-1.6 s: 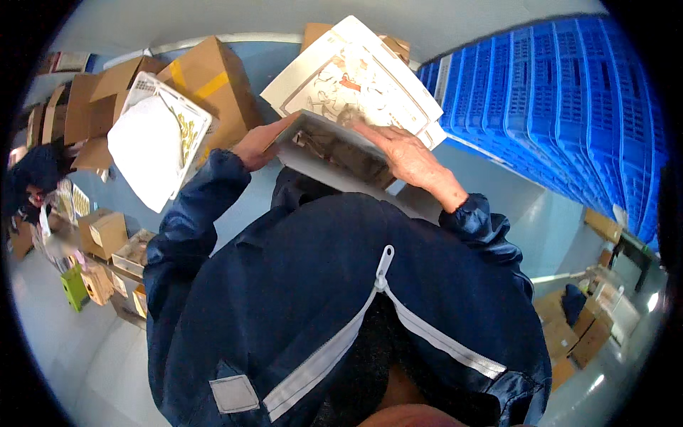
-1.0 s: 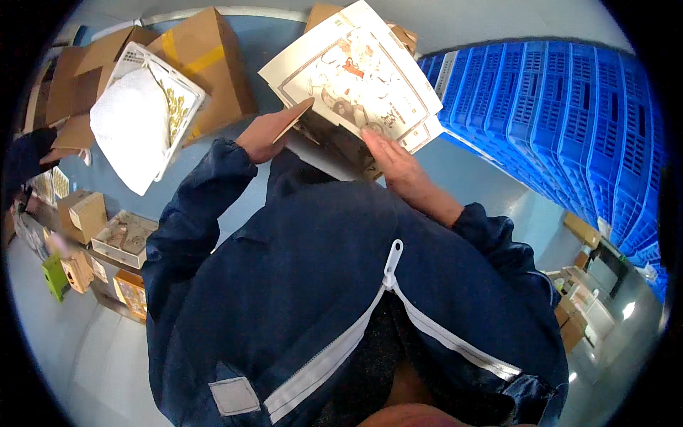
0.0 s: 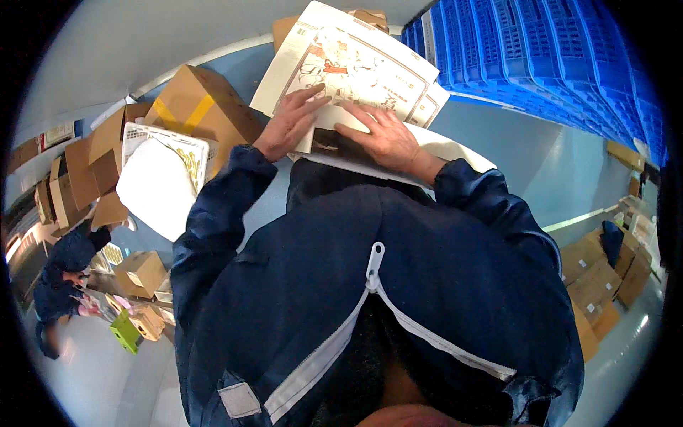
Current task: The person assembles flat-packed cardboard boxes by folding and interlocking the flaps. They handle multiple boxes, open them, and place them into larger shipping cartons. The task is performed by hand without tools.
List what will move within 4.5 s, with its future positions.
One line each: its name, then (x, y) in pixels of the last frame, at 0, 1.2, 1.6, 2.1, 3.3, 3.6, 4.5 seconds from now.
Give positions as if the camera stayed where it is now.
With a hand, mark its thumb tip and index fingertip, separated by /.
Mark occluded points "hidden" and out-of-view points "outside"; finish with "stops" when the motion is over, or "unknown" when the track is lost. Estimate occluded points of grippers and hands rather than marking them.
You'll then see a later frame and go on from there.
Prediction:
cream printed gift box with ribbon handles: (379, 149) (399, 177) (400, 173) (403, 173) (410, 168) (406, 161) (399, 166)
left hand: (314, 120)/(325, 96) (315, 157)/(342, 145) (338, 166)/(366, 153) (333, 167)/(356, 155) (316, 177)/(328, 153) (324, 159)/(335, 130) (322, 168)/(343, 153)
right hand: (362, 141)/(342, 127) (475, 196)/(482, 175) (480, 180)/(486, 166) (475, 174)/(483, 158) (477, 206)/(476, 194) (477, 186)/(482, 174) (433, 167)/(434, 143)

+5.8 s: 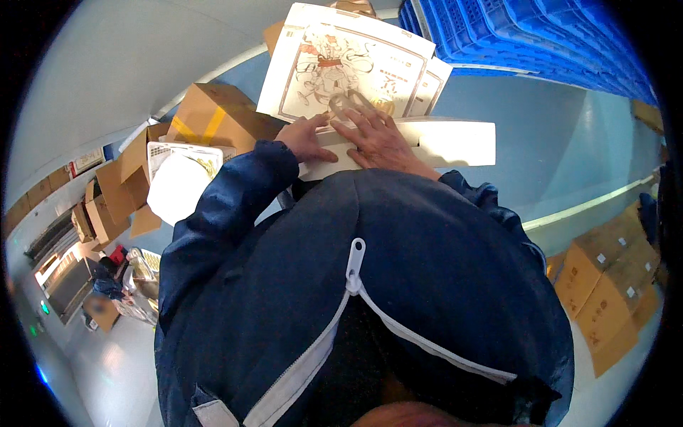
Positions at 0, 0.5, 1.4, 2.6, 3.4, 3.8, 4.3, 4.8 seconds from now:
cream printed gift box with ribbon handles: (395, 147) (396, 134) (386, 138) (389, 126) (381, 130) (293, 73) (332, 84) (322, 82)
left hand: (331, 156)/(324, 121) (337, 143)/(334, 118) (315, 154)/(321, 121) (318, 175)/(317, 125) (280, 150)/(299, 153) (199, 172)/(179, 129) (249, 147)/(266, 132) (239, 119)/(233, 121)
right hand: (354, 152)/(338, 122) (354, 131)/(335, 107) (364, 142)/(350, 110) (445, 145)/(435, 118) (478, 77)/(465, 85) (516, 42)/(479, 35) (457, 44)/(447, 49) (427, 49)/(427, 55)

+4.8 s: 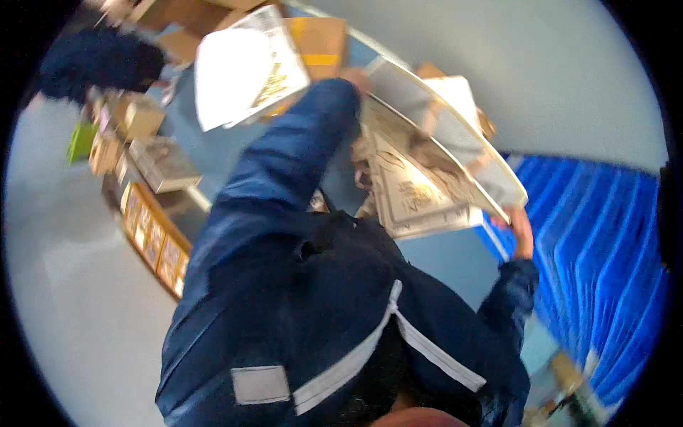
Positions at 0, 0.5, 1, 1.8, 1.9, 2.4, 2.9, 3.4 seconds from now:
cream printed gift box with ribbon handles: (440, 149) (266, 163) (184, 208) (173, 157) (173, 151) (177, 117) (169, 158) (165, 149)
cream printed gift box with ribbon handles: (165, 164) (165, 164) (165, 164) (165, 164) (165, 164) (177, 159) (175, 183) (172, 174)
left hand: (368, 89)/(359, 83) (175, 160)/(156, 146) (168, 220)/(157, 219) (96, 157)/(97, 154) (116, 174)/(116, 173) (169, 181)/(170, 190) (177, 202)/(179, 202) (174, 193)/(177, 199)
right hand: (503, 211)/(498, 213) (426, 186)/(427, 171) (243, 174)/(248, 166) (201, 147)/(207, 145) (201, 145)/(206, 143) (192, 136)/(198, 134) (178, 179)/(183, 179) (179, 180)/(184, 183)

